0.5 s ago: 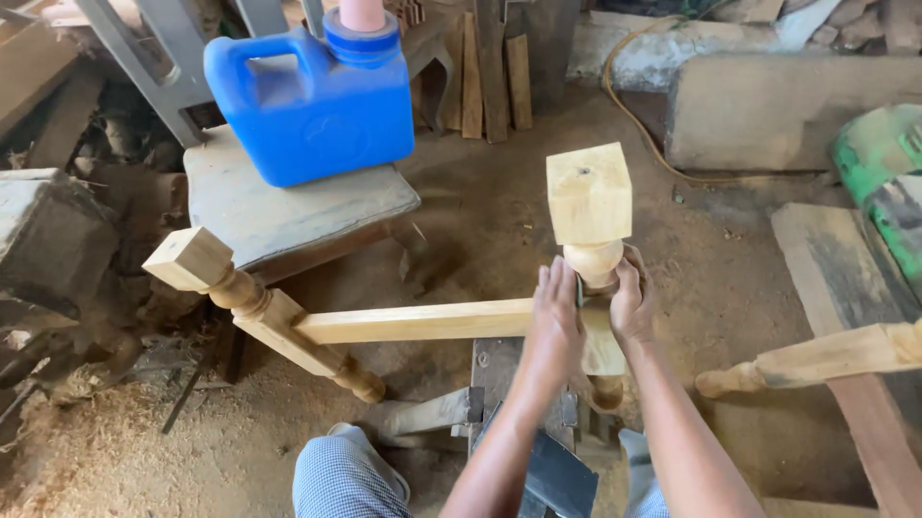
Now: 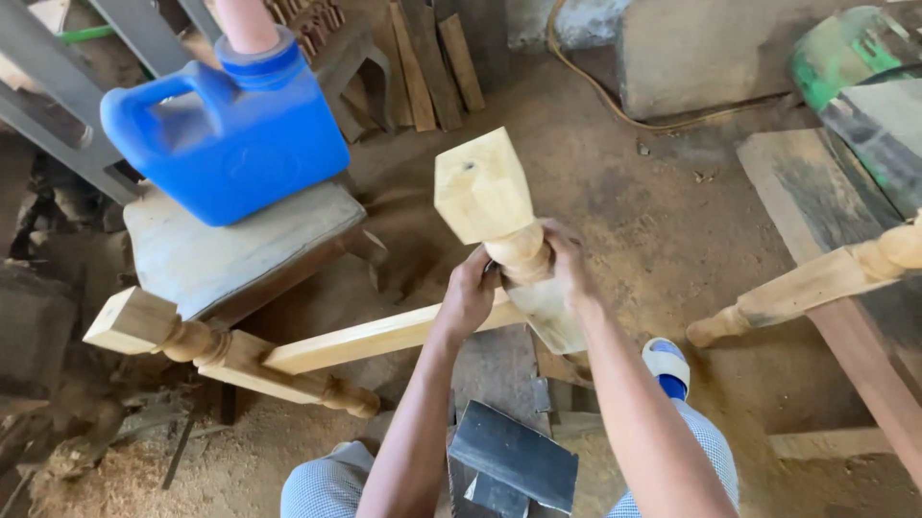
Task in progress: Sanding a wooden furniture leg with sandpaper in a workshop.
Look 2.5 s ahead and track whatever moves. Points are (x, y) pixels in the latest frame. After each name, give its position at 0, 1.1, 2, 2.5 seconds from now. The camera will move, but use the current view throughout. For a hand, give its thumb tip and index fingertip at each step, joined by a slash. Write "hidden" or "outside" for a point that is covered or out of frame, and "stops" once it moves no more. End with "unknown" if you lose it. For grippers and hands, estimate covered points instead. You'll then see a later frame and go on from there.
small dark folded sandpaper piece: (490, 269) (535, 314) (556, 293) (544, 276)
left hand: (498, 270)/(514, 250) (512, 321)/(555, 296) (533, 311)/(538, 269) (522, 302)/(527, 258)
right hand: (540, 230)/(524, 235) (569, 280)/(540, 278) (537, 298)/(529, 287) (523, 297)/(520, 287)

